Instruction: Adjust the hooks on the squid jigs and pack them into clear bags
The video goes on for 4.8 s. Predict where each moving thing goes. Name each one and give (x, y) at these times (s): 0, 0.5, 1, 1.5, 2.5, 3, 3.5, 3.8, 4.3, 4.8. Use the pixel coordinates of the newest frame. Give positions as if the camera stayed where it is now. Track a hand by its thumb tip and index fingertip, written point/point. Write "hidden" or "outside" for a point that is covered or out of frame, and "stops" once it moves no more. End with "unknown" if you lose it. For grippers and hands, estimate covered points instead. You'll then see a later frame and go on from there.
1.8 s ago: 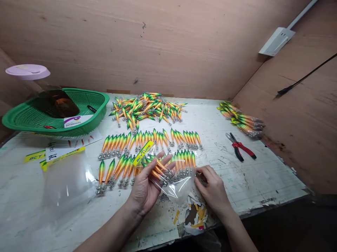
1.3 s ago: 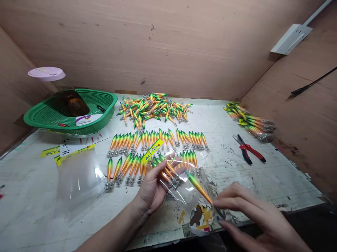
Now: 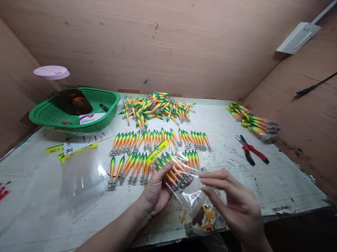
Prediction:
clear bag with yellow header: (174, 172) (169, 171) (171, 172) (173, 171) (140, 148) (129, 143) stops
clear bag with yellow header: (83, 176) (83, 176) (83, 176) (83, 176) (83, 176) (83, 176) (73, 179) (18, 170) (150, 145) (158, 158)
green and orange squid jig: (182, 168) (173, 164) hidden hidden hidden hidden hidden hidden hidden hidden
green and orange squid jig: (197, 160) (199, 161) (208, 192) (188, 172) hidden hidden hidden hidden hidden hidden
left hand: (173, 163)/(174, 156) (168, 160)/(170, 154) (172, 162)/(173, 155) (174, 164)/(179, 160) (135, 141)/(141, 139) (79, 166)/(66, 168) (45, 175)/(44, 182) (40, 169)/(33, 166) (153, 146)/(157, 143) (162, 153)/(164, 154)
right hand: (209, 185)/(206, 182) (204, 174)/(200, 172) (235, 228)/(227, 220) (211, 194)/(206, 196) (153, 145)/(152, 152) (146, 153)/(146, 154) (199, 181)/(199, 177) (213, 180)/(212, 179) (197, 173)/(194, 172) unknown

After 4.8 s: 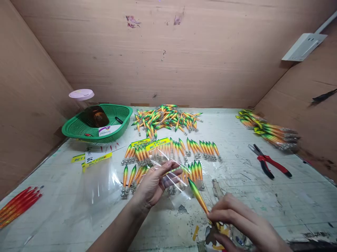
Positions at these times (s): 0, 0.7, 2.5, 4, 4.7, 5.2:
clear bag with yellow header: (167, 168) (173, 171) (173, 175) (175, 178) (173, 173) (173, 173)
green and orange squid jig: (198, 170) (180, 166) (168, 177) (170, 182) hidden hidden
green and orange squid jig: hidden hidden (195, 172) hidden (173, 171) hidden
green and orange squid jig: hidden hidden hidden (191, 174) (191, 174) (200, 176)
left hand: (172, 163)/(174, 164) (174, 164)/(180, 158) (167, 161)/(176, 159) (172, 164)/(177, 159) (170, 163)/(173, 157) (170, 163)/(172, 156)

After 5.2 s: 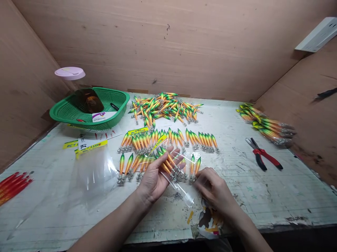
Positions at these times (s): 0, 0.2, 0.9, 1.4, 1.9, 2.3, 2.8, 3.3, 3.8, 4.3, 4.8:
clear bag with yellow header: (172, 163) (172, 163) (174, 168) (175, 168) (164, 159) (167, 163) (172, 164) (174, 166) (169, 154) (158, 136) (158, 135)
green and orange squid jig: (197, 167) (199, 166) (192, 174) (180, 164) hidden hidden hidden hidden hidden hidden hidden
green and orange squid jig: (192, 167) (192, 167) (192, 167) (192, 167) (192, 167) (207, 165) (185, 165) (182, 161) hidden hidden hidden
left hand: (168, 153)/(171, 146) (169, 154)/(171, 147) (173, 158)/(177, 151) (175, 159)/(181, 155) (163, 150)/(165, 143) (167, 152)/(167, 145) (173, 159)/(176, 152) (177, 162)/(183, 160) (162, 146)/(174, 143) (141, 174)/(144, 158) (76, 172)/(63, 172)
right hand: (198, 181)/(197, 181) (198, 180)/(194, 176) (206, 195)/(198, 193) (201, 177)/(198, 180) (202, 178)/(200, 176) (217, 186)/(214, 182) (206, 190)/(196, 182) (203, 181)/(199, 183) (187, 157)/(183, 160) (168, 136)/(170, 139) (188, 159)/(187, 160)

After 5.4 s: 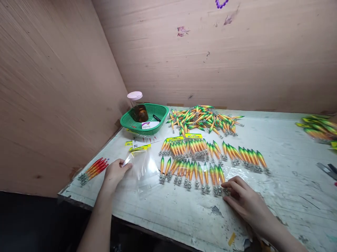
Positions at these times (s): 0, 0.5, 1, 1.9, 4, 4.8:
clear bag with yellow header: (140, 167) (164, 145) (201, 158) (198, 169) (200, 169) (200, 172)
green and orange squid jig: (222, 175) (242, 186) (227, 186) (207, 170) (198, 170) (198, 172)
green and orange squid jig: hidden hidden hidden hidden (227, 200) (202, 171)
left hand: (132, 164)/(125, 165) (175, 157)/(169, 151) (211, 162)/(202, 158) (209, 163)/(216, 164) (197, 158)/(204, 158) (199, 159)/(205, 156)
right hand: (225, 193)/(223, 190) (254, 218)/(249, 209) (242, 222)/(233, 214) (226, 194)/(217, 177) (250, 223)/(240, 218) (249, 199)/(234, 179)

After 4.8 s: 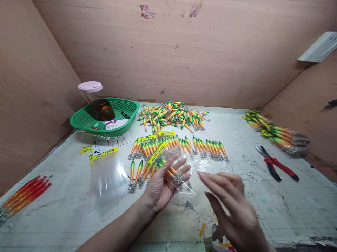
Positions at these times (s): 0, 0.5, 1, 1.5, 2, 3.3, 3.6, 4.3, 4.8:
clear bag with yellow header: (172, 172) (166, 164) (172, 168) (174, 169) (176, 171) (169, 166) (175, 169) (174, 169) (161, 159)
green and orange squid jig: (170, 173) (162, 166) hidden hidden hidden hidden hidden hidden hidden
green and orange squid jig: (173, 171) (165, 162) hidden hidden hidden hidden hidden hidden hidden
green and orange squid jig: hidden (188, 170) (185, 170) (181, 169) (180, 171) hidden hidden hidden hidden
green and orange squid jig: hidden (180, 175) hidden hidden hidden (210, 200) (183, 171) (179, 166) hidden
left hand: (170, 158)/(176, 154) (161, 151)/(169, 147) (168, 156)/(177, 152) (171, 159)/(179, 155) (173, 160)/(182, 157) (168, 156)/(172, 150) (175, 162)/(181, 160) (175, 162)/(181, 159) (158, 149)/(163, 143)
right hand: (214, 191)/(202, 176) (195, 186)/(190, 186) unknown

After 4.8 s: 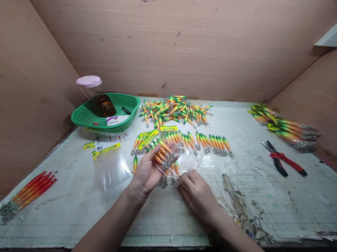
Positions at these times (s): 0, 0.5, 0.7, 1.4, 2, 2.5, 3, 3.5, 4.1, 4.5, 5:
clear bag with yellow header: (164, 155) (170, 162) (175, 163) (176, 165) (191, 175) (201, 182) (203, 183) (202, 177) (203, 177) stops
green and orange squid jig: (177, 170) (205, 188) (188, 163) (189, 162) (200, 172) (210, 179) (213, 178) (213, 182) stops
left hand: (161, 146)/(166, 139) (170, 152)/(175, 146) (175, 155)/(179, 148) (175, 157)/(184, 156) (197, 175)/(201, 177) (208, 183)/(205, 181) (213, 180)/(209, 179) (207, 212)/(212, 187) (204, 204)/(213, 189) (205, 204)/(213, 188) (202, 211)/(196, 183)
right hand: (183, 183)/(177, 184) (232, 218)/(226, 213) (209, 185)/(200, 178) (209, 182)/(202, 179) (218, 201)/(214, 203) (225, 211)/(222, 213) (228, 209)/(224, 211) (222, 203)/(220, 205) (217, 199)/(212, 200) (218, 199)/(211, 196) (229, 210)/(223, 204)

